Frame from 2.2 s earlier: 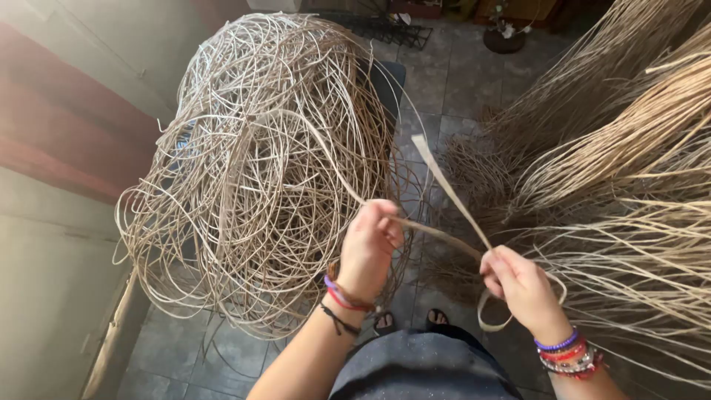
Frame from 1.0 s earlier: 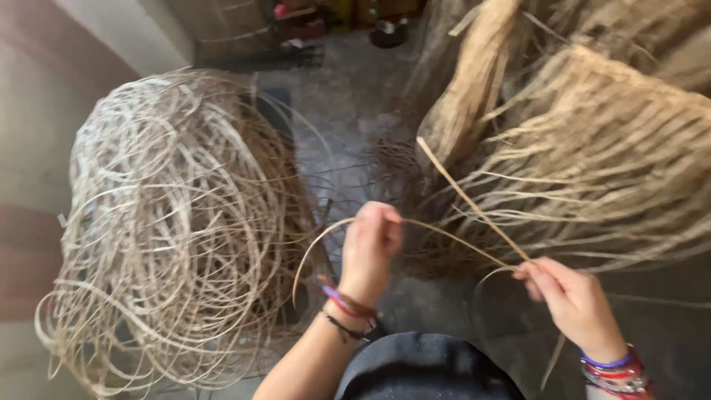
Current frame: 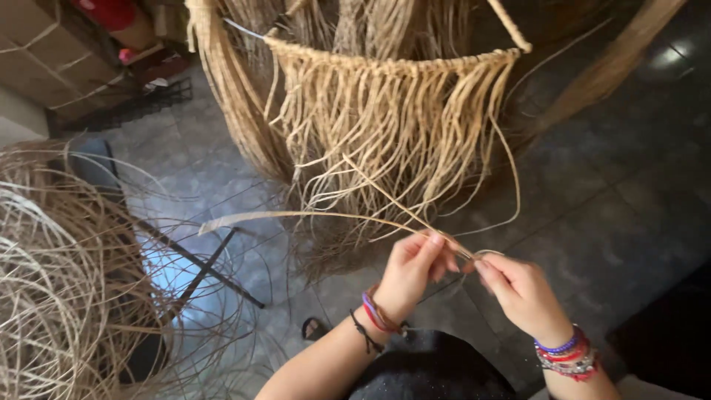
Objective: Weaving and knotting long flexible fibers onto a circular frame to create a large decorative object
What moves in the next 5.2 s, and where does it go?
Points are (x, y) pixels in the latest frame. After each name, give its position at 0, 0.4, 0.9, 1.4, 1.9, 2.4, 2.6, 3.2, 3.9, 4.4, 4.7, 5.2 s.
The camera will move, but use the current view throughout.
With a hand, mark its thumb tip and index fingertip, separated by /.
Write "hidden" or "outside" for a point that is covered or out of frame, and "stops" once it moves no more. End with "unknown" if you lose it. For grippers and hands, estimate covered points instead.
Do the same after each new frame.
long tan fiber strand: (461, 251) (490, 247) (498, 217) (557, 181) (542, 152) (527, 155) (530, 163) (513, 166) (496, 156) (547, 100) (461, 2) (497, 86)
left hand: (440, 234)/(458, 248) (462, 213)/(486, 221) (466, 165)/(488, 173) (562, 204)/(567, 172) (477, 189)/(460, 173) (453, 211)/(441, 204) (550, 181)/(519, 146) (525, 171)/(509, 163) (436, 184)/(434, 189) (527, 160)/(514, 129) (509, 94)/(485, 73) (503, 106)/(500, 110)
right hand: (481, 265)/(468, 274) (514, 266)/(494, 276) (532, 247)/(511, 260) (559, 209)/(554, 217) (606, 153)/(600, 160) (576, 140)/(574, 149) (536, 165)/(546, 165) (521, 164)/(526, 168) (557, 139)/(556, 142) (585, 71)/(569, 76) (504, 14)/(496, 4) (510, 73)/(497, 38)

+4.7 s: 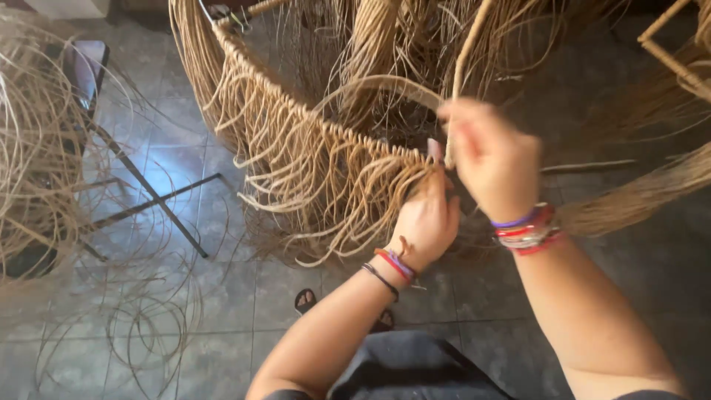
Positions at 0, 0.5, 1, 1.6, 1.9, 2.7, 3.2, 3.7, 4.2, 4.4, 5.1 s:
long tan fiber strand: (417, 92) (443, 190) (458, 206) (444, 190) (441, 190) stops
left hand: (456, 203)/(445, 169) (451, 210)/(450, 212) (458, 204)/(452, 205) (413, 236)/(408, 240) (396, 211)/(401, 176) (309, 174)/(326, 162) (334, 174)/(341, 164) (431, 197)/(427, 186) (383, 200)/(386, 195) (396, 225)/(408, 197) (392, 111)/(398, 161)
right hand: (459, 126)/(453, 111) (448, 188)/(447, 146) (457, 218)/(465, 222) (459, 210)/(449, 225) (447, 211)/(437, 224) (444, 219)/(428, 224) (442, 220)/(424, 225) (437, 226)/(421, 231) (439, 227)/(417, 237) (442, 226)/(420, 235) (445, 219)/(438, 213)

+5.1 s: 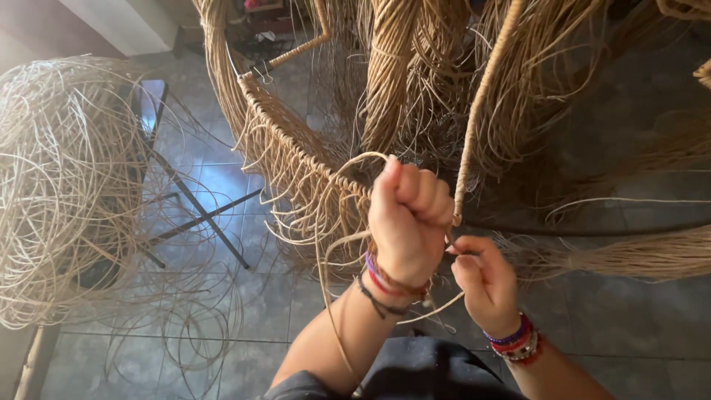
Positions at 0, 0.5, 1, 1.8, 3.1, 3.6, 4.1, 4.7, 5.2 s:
long tan fiber strand: (449, 236) (450, 225) (439, 240) (404, 224) hidden hidden hidden hidden hidden
left hand: (394, 160)/(401, 208) (368, 131)/(386, 174) (431, 293)/(446, 321) (401, 269)/(383, 277) (32, 291)/(40, 282) (21, 226)/(12, 213) (38, 210)/(42, 205) outside/(7, 179) (74, 203)/(79, 178)
right hand: (461, 258)/(454, 251) (464, 260)/(457, 255) (444, 295)/(436, 274) (431, 222)/(480, 211) (68, 297)/(47, 281) (72, 212)/(48, 199) (60, 176)/(57, 173) (84, 170)/(86, 178) (71, 184)/(74, 200)

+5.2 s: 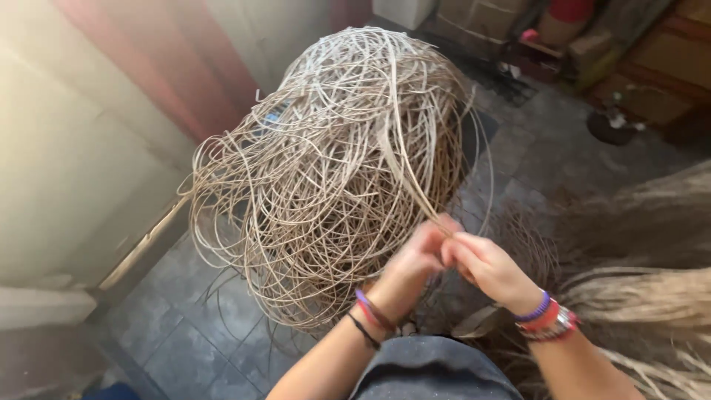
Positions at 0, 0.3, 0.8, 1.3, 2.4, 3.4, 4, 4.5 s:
long tan fiber strand: (438, 222) (457, 298) (493, 351) outside outside outside outside outside
left hand: (450, 272)/(455, 237) (432, 246)/(446, 259) (462, 323)/(484, 304) outside outside outside outside outside
right hand: (450, 242)/(444, 262) (491, 318)/(479, 324) (513, 384)/outside outside/(589, 398) outside outside outside outside

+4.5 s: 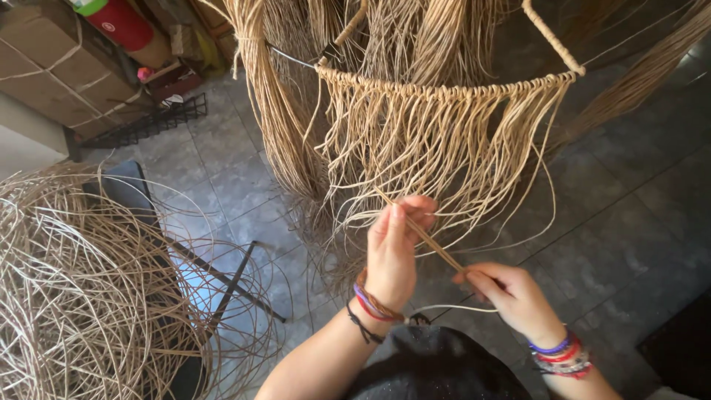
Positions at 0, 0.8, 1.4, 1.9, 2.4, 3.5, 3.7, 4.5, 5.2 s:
long tan fiber strand: (447, 257) (506, 242) (536, 235) (530, 224) (562, 178) (562, 164) (555, 158) (516, 35) (550, 110)
left hand: (401, 207)/(424, 204) (392, 228)/(395, 225) (430, 247)/(430, 251) (463, 240)/(469, 242) (526, 204)/(539, 201) (540, 178)/(539, 174) (535, 173)/(535, 168) (566, 121)/(532, 93) (572, 148)/(574, 160)
right hand: (472, 274)/(456, 281) (588, 276)/(580, 287) (598, 244)/(596, 256) (575, 228)/(574, 239) (592, 166)/(589, 176) (591, 154)/(589, 155) (583, 144)/(590, 148) (560, 52)/(556, 39) (579, 119)/(562, 110)

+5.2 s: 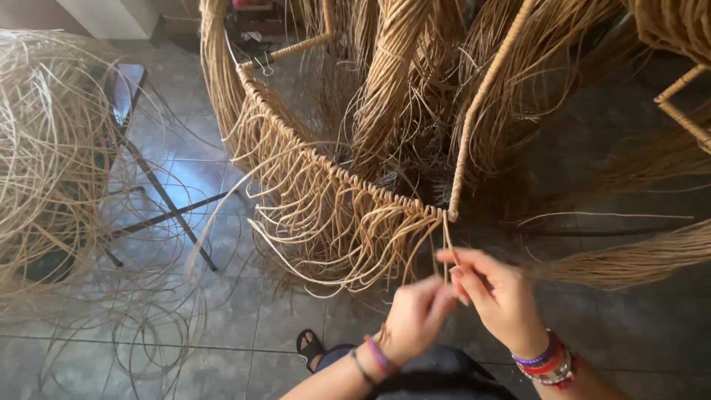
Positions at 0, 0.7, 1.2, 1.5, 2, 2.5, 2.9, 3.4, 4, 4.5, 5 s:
left hand: (453, 290)/(450, 304) (438, 221)/(434, 225) (363, 256)/(354, 256) (446, 240)/(447, 215) (442, 249)/(454, 231) (371, 225)/(395, 213) (387, 237)/(408, 221) (453, 276)/(458, 245) (402, 158)/(402, 196) (377, 147)/(385, 181) (441, 299)/(455, 322)
right hand: (455, 266)/(444, 247) (458, 254)/(452, 241) (457, 254)/(445, 264) (458, 255)/(444, 262) (457, 263)/(439, 268) (459, 266)/(437, 270) (457, 270)/(433, 276) (457, 269)/(446, 281) (453, 268)/(442, 257) (451, 274)/(437, 278) (436, 303)/(433, 292)

